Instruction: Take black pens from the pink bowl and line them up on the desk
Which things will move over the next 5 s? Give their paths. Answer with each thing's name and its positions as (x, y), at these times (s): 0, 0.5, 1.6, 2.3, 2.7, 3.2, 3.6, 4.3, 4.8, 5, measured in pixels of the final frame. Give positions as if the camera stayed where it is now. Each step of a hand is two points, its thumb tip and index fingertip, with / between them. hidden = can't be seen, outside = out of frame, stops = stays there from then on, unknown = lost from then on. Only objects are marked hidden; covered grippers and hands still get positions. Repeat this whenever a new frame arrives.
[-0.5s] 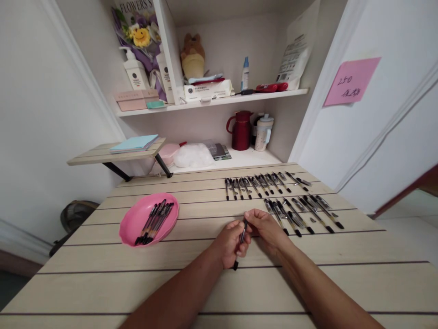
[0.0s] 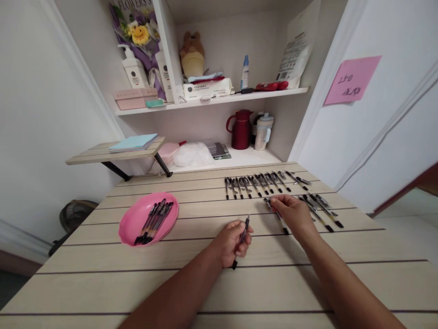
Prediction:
black pen: (241, 243) (241, 244) (270, 216) stops
black pen: hidden hidden hidden hidden hidden (238, 229) (239, 236) (239, 240) stops
clear and black pen cap: hidden hidden hidden hidden hidden (244, 205) (249, 207) (269, 222) (267, 222) (263, 215)
left hand: (246, 223)/(250, 231) (246, 223)/(251, 232) (241, 219)/(244, 215) (172, 200)/(171, 202) unknown
right hand: (270, 200)/(270, 202) (273, 216)/(277, 221) (276, 228)/(276, 232) (247, 241)/(248, 247) (243, 242)/(243, 245) (245, 205)/(247, 216) (249, 203)/(246, 210) (274, 231)/(276, 233) (273, 230)/(276, 233) (268, 221)/(270, 225)

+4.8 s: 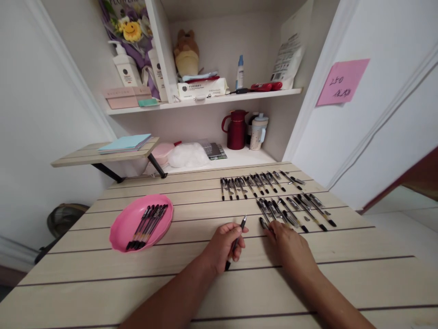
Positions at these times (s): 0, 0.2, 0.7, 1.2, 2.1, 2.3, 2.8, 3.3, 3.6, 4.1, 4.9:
black pen: (235, 244) (236, 244) (235, 242) (237, 248) (238, 250) (238, 252) (237, 251) (235, 251) (235, 253) (237, 254) (238, 247)
clear and black pen cap: (263, 223) (258, 216) (256, 208) stops
left hand: (242, 227)/(247, 231) (242, 228)/(247, 231) (242, 226)/(245, 231) (247, 231)/(245, 237) (246, 228)/(248, 238) (246, 230)/(248, 237) (245, 229)/(247, 237) (244, 229)/(247, 237) (247, 231)/(247, 239) (248, 233)/(249, 240) (239, 223)/(241, 227)
right hand: (269, 230)/(271, 234) (264, 222)/(265, 225) (252, 216)/(251, 224) (245, 220)/(247, 229) (248, 219)/(245, 225) (246, 221)/(247, 229) (246, 221)/(244, 223) (248, 222)/(243, 223) (249, 223)/(246, 226) (270, 221)/(273, 229) (256, 239)/(264, 255)

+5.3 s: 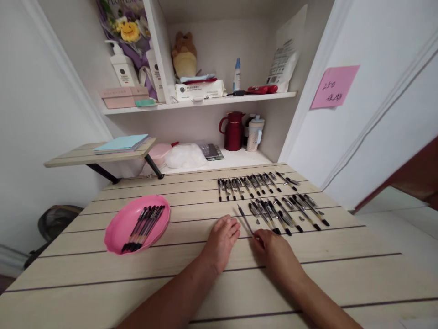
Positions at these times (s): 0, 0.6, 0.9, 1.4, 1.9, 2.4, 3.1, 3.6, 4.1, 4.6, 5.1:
black pen: (247, 224) (258, 224) stops
left hand: (229, 220)/(231, 217) (235, 223)/(237, 221) (235, 223)/(237, 221) (236, 224)/(238, 222) (237, 225)/(239, 223) (237, 225)/(238, 222) (237, 225)/(239, 223) (237, 225)/(238, 223) (238, 226)/(238, 222) (238, 226)/(239, 222) (178, 202)/(179, 195)
right hand: (255, 240)/(256, 249) (266, 234)/(266, 237) (264, 234)/(266, 237) (282, 217)/(280, 217) (278, 219)/(281, 223) (279, 220)/(282, 226) (281, 224)/(285, 231) (274, 228)/(278, 236) (266, 220)/(265, 224) (266, 219)/(267, 225) (255, 261)/(252, 267)

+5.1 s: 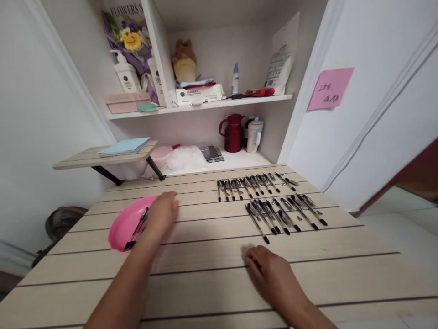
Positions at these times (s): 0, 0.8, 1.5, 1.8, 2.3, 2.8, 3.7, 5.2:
black pen: hidden (188, 218) (223, 242) (221, 244) (223, 244) (223, 244) (224, 243) (227, 249)
clear and black pen cap: hidden (198, 205) (238, 211) (250, 199) (242, 207) (242, 205) hidden (243, 211)
left hand: (178, 202)/(179, 196) (193, 217)/(195, 214) (231, 233)/(233, 239) (227, 227)/(234, 233) (227, 228)/(235, 235) (229, 229)/(236, 236) (230, 230)/(235, 233) (233, 233)/(237, 240)
right hand: (252, 259)/(250, 265) (235, 235)/(236, 246) (236, 207)/(235, 215) (251, 195)/(247, 192) (242, 209)/(243, 210) (244, 207)/(243, 210) (231, 213)/(238, 224) (237, 222)/(233, 223)

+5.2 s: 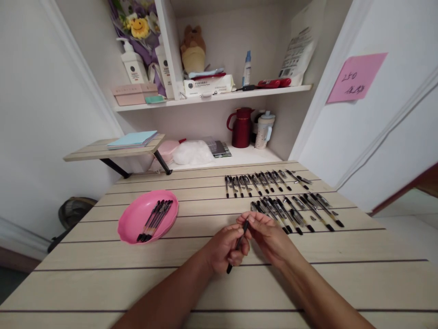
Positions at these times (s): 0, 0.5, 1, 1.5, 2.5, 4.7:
black pen: (237, 246) (235, 243) (235, 243) (235, 242) (251, 221) (267, 222)
left hand: (244, 230)/(247, 237) (240, 227)/(245, 232) (239, 227)/(244, 232) (239, 227)/(245, 231) (234, 219)/(241, 218) (241, 224)/(237, 227)
right hand: (250, 219)/(244, 220) (262, 214)/(262, 216) (256, 220)/(257, 224) (258, 219)/(260, 223) (260, 233)/(258, 236) (236, 209)/(243, 220)

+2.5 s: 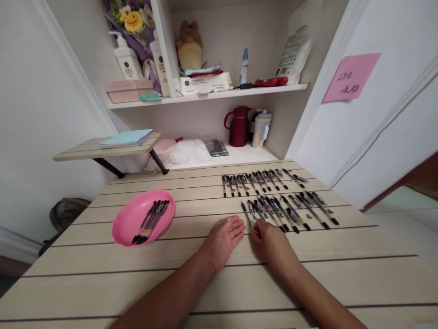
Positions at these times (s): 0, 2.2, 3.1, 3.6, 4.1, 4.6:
black pen: (248, 220) (264, 222) (264, 222) hidden hidden hidden
left hand: (231, 219)/(238, 218) (238, 224)/(235, 227) (237, 224)/(239, 229) (236, 224)/(239, 230) (238, 224)/(232, 227) (235, 224)/(241, 231)
right hand: (257, 233)/(256, 236) (233, 209)/(240, 220) (235, 208)/(236, 219) (235, 209)/(235, 213) unknown

